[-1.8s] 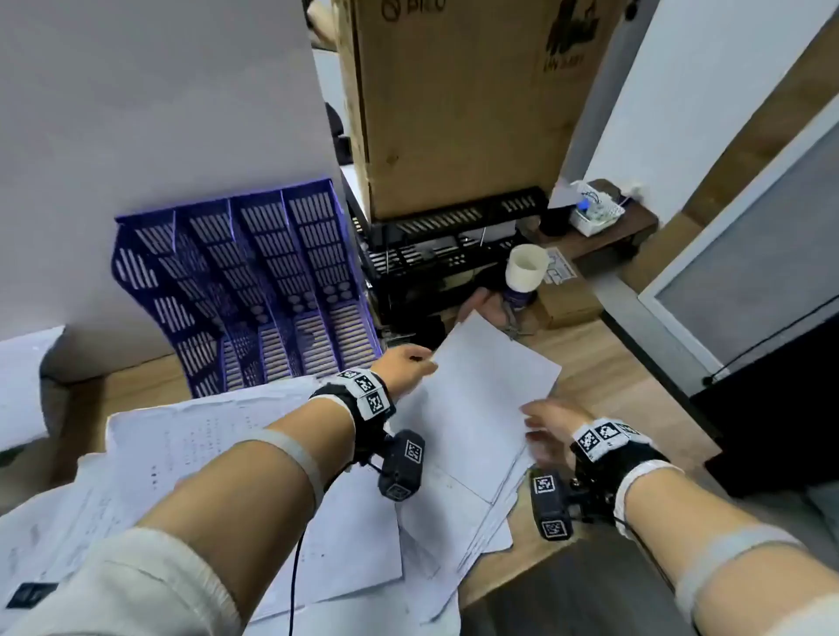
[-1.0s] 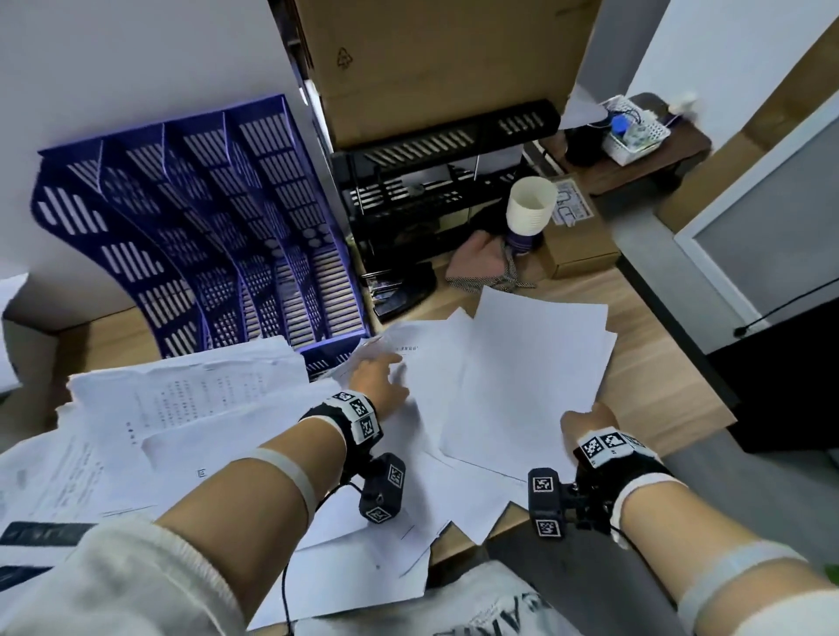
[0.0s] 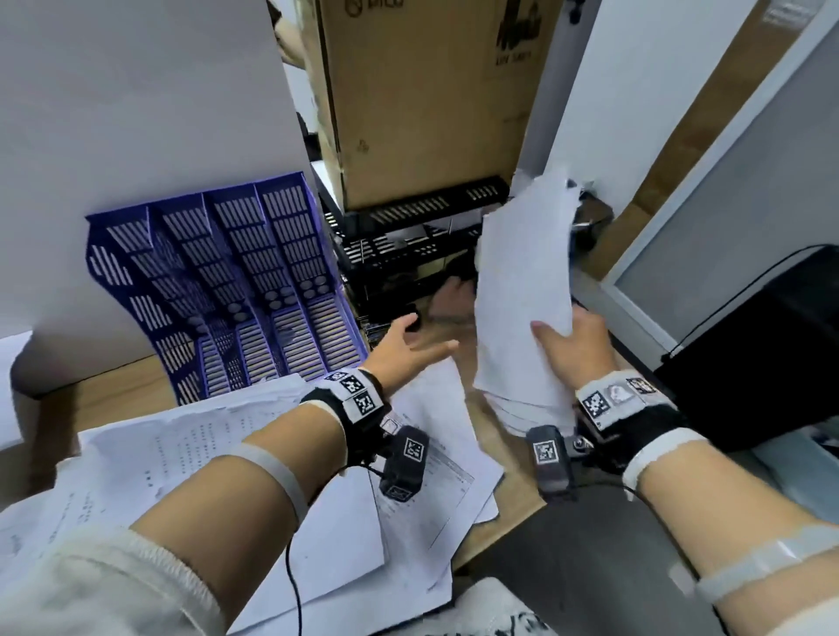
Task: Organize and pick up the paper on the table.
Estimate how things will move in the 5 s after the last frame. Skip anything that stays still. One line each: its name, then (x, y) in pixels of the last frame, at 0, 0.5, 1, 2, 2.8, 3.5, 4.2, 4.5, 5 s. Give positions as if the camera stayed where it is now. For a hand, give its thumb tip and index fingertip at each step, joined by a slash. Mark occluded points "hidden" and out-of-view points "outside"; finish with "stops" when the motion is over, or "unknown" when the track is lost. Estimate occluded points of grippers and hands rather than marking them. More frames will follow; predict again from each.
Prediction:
paper stack with small photos on the top sheet: (527, 299) (447, 378) (498, 363) (531, 362) stops
paper stack with contract title page: (203, 433) (203, 433) (203, 433) (203, 433) (281, 480) (215, 517) (198, 516) (197, 517) (171, 521)
left hand: (459, 341)/(419, 313) (406, 378)/(408, 366) (456, 386)/(448, 383) (325, 423)/(328, 417) (169, 549)/(167, 550) (47, 613)/(19, 613) outside outside (98, 598)/(90, 618)
right hand: (537, 322)/(541, 314) (475, 385)/(504, 338) (511, 374)/(521, 352) (443, 434)/(435, 426) (329, 453)/(341, 443) (273, 487)/(289, 476) (267, 478)/(284, 474) (272, 481)/(284, 475) (259, 511)/(263, 507)

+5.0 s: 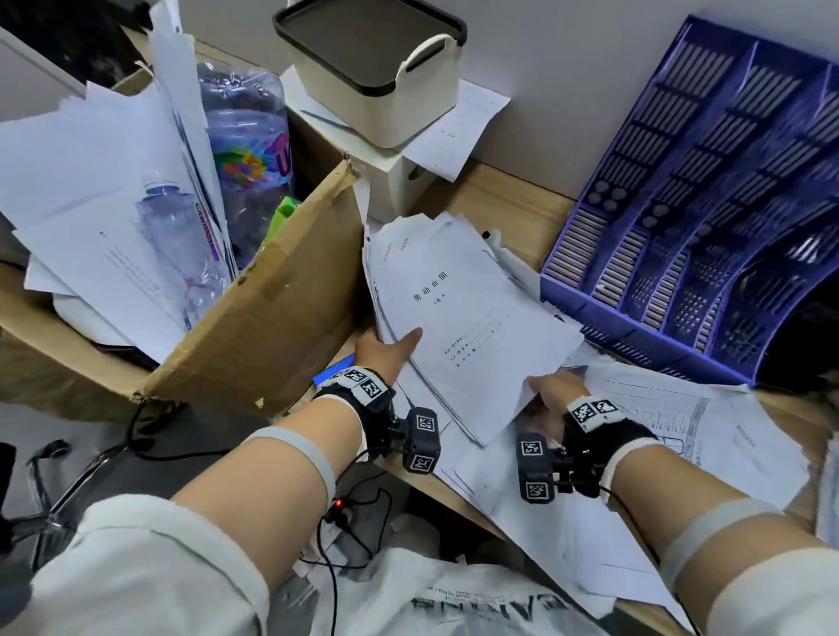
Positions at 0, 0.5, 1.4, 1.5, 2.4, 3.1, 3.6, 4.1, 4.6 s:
paper stack with contract title page: (465, 321) (480, 230) (695, 394) (695, 394) (706, 434) (702, 527) (680, 541) (702, 525) (624, 498)
left hand: (420, 330)/(399, 331) (403, 233)/(389, 239) (619, 372)/(610, 356) (630, 378)/(617, 358) (636, 386)/(644, 358) (592, 449)/(568, 430) (627, 446)/(635, 442) (686, 421)/(684, 415) (593, 402)/(582, 387)
right hand: (525, 383)/(525, 383) (516, 265)/(578, 221) (775, 442)/(766, 454) (773, 449)/(764, 461) (759, 457)/(765, 428) (758, 555)/(771, 546) (723, 544)/(737, 555) (746, 542)/(753, 538) (684, 507)/(679, 511)

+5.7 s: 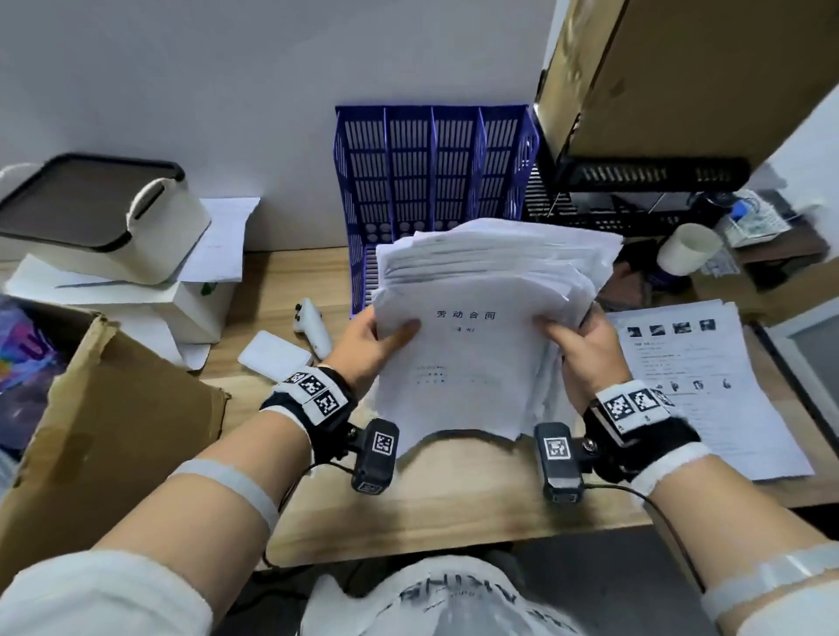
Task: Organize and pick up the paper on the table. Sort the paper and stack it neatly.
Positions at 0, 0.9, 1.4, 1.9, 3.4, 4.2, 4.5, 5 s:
paper stack with contract title page: (478, 341) (649, 381) (728, 385) (592, 402) (499, 436) (491, 435) (535, 407) (695, 392)
left hand: (417, 325)/(416, 314) (582, 366)/(580, 354) (669, 388)/(647, 375) (513, 401)/(479, 377) (439, 401)/(408, 386) (413, 430)/(410, 429) (436, 418)/(424, 399) (487, 409)/(477, 392)
right hand: (536, 323)/(545, 293) (685, 383)/(692, 374) (746, 406)/(764, 381) (618, 423)/(616, 399) (548, 420)/(549, 397) (517, 428)/(530, 426) (575, 394)/(572, 394) (733, 387)/(745, 372)

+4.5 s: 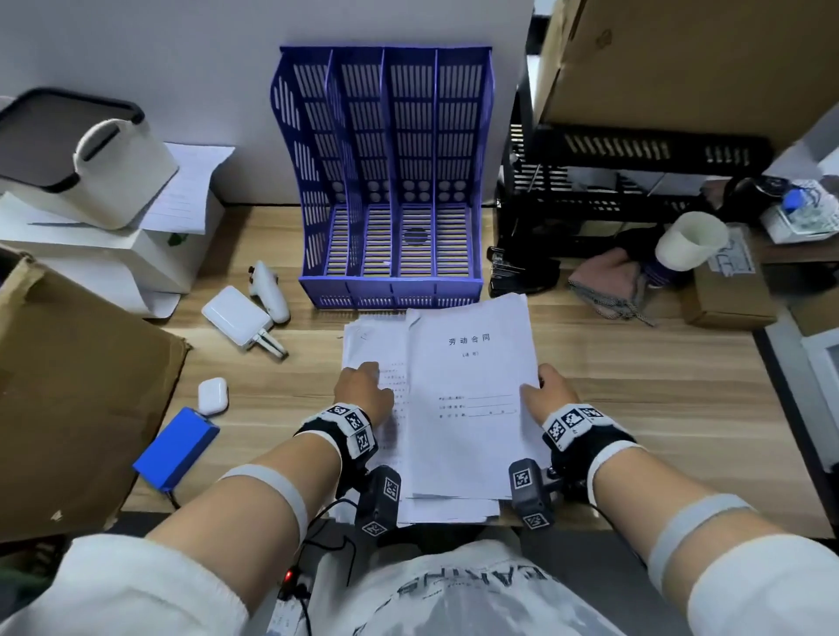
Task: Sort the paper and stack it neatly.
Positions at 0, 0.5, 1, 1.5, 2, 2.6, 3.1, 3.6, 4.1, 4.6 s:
paper stack with contract title page: (472, 396) (654, 402) (667, 399) (667, 399) (667, 399) (667, 399) (667, 399) (667, 399) (667, 399) hidden
sheets of printed text paragraphs: (375, 400) (375, 400) (430, 416) (479, 414) (490, 412) (523, 414) (533, 421) (582, 415) (625, 420) (721, 404)
paper stack with black side stripe: hidden hidden hidden (395, 384) (395, 384) (395, 384) (395, 384) (508, 402) (582, 390) (637, 369)
left hand: (381, 393)/(376, 373) (436, 391)/(433, 372) (368, 408)/(362, 391) (377, 403)/(371, 383) (421, 398)/(415, 393) (441, 386)/(428, 376) (457, 375)/(456, 374) (471, 375)/(468, 369) (496, 368)/(514, 348) (508, 350)/(520, 329)
right hand: (528, 387)/(528, 386) (704, 401)/(723, 386) (476, 422)/(481, 420) (545, 394)/(542, 391) (562, 403)/(556, 396) (579, 406)/(573, 408) (592, 410)/(591, 419) (646, 406)/(637, 399) (652, 413)/(649, 416) (763, 380)/(750, 381)

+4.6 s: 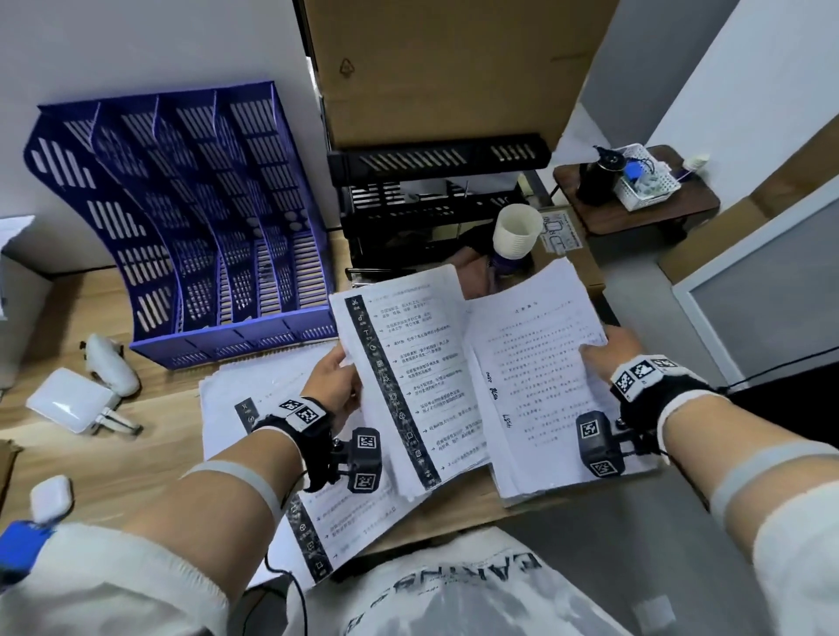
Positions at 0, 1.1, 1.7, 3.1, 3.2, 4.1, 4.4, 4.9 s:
sheets of printed text paragraphs: (544, 380) (510, 395) stops
paper stack with black side stripe: (417, 378) (282, 439) (290, 446) (279, 466) (280, 467) (204, 462) (198, 368) (328, 358)
left hand: (364, 371)/(374, 347) (242, 453)/(234, 434) (248, 453)/(223, 433) (282, 443)/(297, 446) (275, 441)/(291, 442) (265, 433)/(240, 423) (292, 361)/(286, 344) (326, 348)/(326, 333)
right hand: (586, 347)/(580, 349) (403, 391)/(404, 385) (397, 424)/(404, 423) (387, 436)/(383, 425) (385, 436)/(381, 420) (331, 416)/(333, 392) (378, 342)/(378, 323) (424, 365)/(430, 357)

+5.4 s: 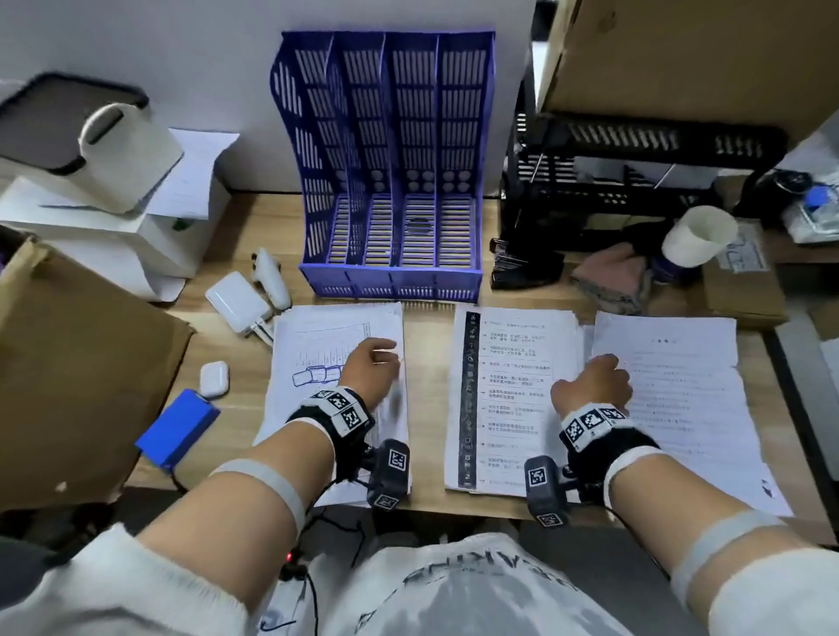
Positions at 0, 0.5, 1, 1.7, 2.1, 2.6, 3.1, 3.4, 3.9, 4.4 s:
paper stack with blue box drawing: (334, 393) (351, 406) (372, 406) (467, 391) (454, 415) (397, 395) (422, 393) (435, 395) (424, 392) (424, 392)
paper stack with printed table form: hidden hidden hidden (281, 387) (281, 387) (281, 387) (281, 387) (281, 387) (281, 387) (288, 407)
left hand: (390, 364)/(392, 350) (283, 410)/(295, 399) (292, 394)/(288, 372) (428, 378)/(429, 375) (422, 390)/(425, 381) (371, 386)/(372, 371) (376, 382)/(386, 368) (386, 382)/(394, 368) (344, 376)/(346, 359) (236, 423)/(244, 403)
right hand: (570, 388)/(591, 373) (393, 416)/(404, 415) (431, 413)/(436, 404) (533, 399)/(536, 389) (506, 436)/(502, 417) (422, 419)/(429, 397) (453, 410)/(471, 389) (477, 413)/(482, 399) (449, 387)/(440, 378) (348, 417)/(356, 412)

